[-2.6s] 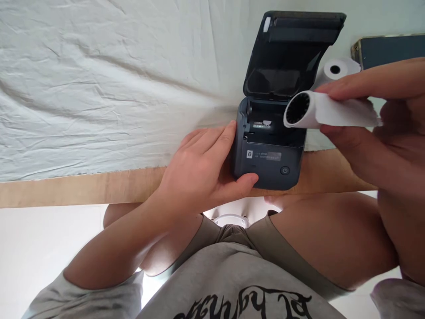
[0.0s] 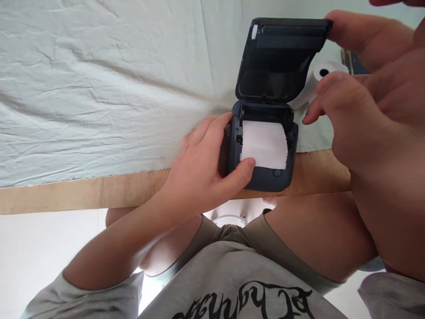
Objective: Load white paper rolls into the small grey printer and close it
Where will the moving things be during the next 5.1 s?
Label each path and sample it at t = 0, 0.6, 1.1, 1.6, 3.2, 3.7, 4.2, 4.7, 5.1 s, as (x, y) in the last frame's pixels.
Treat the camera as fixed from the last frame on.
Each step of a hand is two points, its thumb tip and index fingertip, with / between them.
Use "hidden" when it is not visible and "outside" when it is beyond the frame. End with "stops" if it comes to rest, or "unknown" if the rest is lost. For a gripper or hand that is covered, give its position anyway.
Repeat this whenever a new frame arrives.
small grey printer: (263, 144) (263, 145) (264, 144) (262, 143) (254, 136) (256, 136) stops
left hand: (246, 159)/(237, 119) (249, 166)/(254, 119) (256, 174)/(252, 133) (261, 185)/(249, 120) (256, 187)/(234, 112) (251, 189)/(231, 122) (252, 186)/(234, 126) (250, 180)/(234, 127) (243, 167)/(231, 123)

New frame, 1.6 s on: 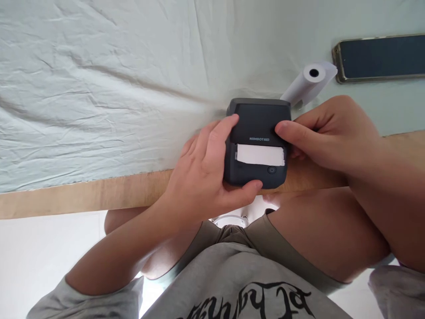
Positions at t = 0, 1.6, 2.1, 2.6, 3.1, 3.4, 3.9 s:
small grey printer: (258, 143) (250, 135) stops
left hand: (258, 183)/(244, 120) (254, 186)/(230, 113) (249, 187)/(227, 123) (250, 184)/(231, 126) (248, 179)/(231, 127) (240, 166)/(228, 124) (241, 170)/(225, 125)

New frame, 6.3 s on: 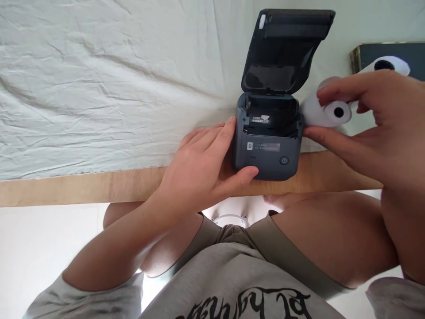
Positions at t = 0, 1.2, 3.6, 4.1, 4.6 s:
thick white paper roll with narrow core: (325, 111) hidden hidden (272, 185) (320, 109)
left hand: (248, 162)/(233, 119) (277, 191)/(275, 124) unknown
right hand: (297, 123)/(306, 96) (343, 156)/(343, 84) (283, 197)/(292, 138) (275, 182)/(290, 191) (300, 130)/(325, 120)

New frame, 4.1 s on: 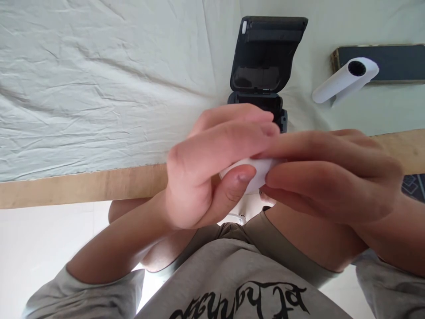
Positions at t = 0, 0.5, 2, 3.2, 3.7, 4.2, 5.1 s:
small grey printer: (258, 103) (258, 103) (261, 136) stops
thick white paper roll with narrow core: (256, 172) (296, 105) (265, 107) (314, 110) stops
right hand: (261, 171)/(271, 176) (281, 123)/(301, 113) (260, 115)/(263, 108) (290, 102)/(308, 81) (273, 112)/(274, 94) (267, 121)/(260, 101) (297, 94)/(266, 95)

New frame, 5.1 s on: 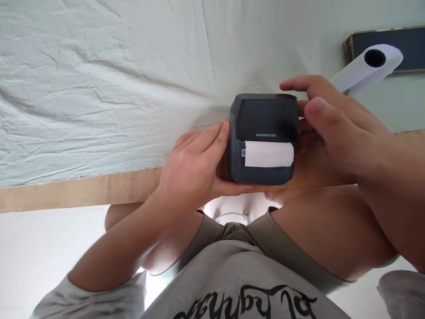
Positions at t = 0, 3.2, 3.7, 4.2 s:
thin white paper roll with wide core: (360, 71) (356, 69) (322, 83) (285, 99)
left hand: (262, 187)/(244, 124) (241, 162)/(234, 124) (242, 162)/(237, 128) (243, 163)/(236, 123)
right hand: (304, 95)/(270, 92) (327, 92)/(344, 39) unknown

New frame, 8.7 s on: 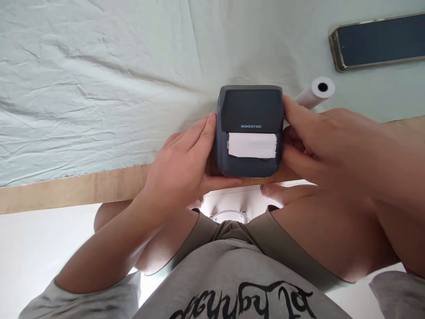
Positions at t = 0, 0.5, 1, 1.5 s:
thin white paper roll with wide core: (252, 145) (252, 145) (252, 145) (248, 122)
left hand: (253, 179)/(227, 115) (242, 181)/(223, 116) (241, 171)/(223, 116) (240, 175)/(220, 118)
right hand: (270, 164)/(269, 121) (289, 134)/(282, 125) unknown

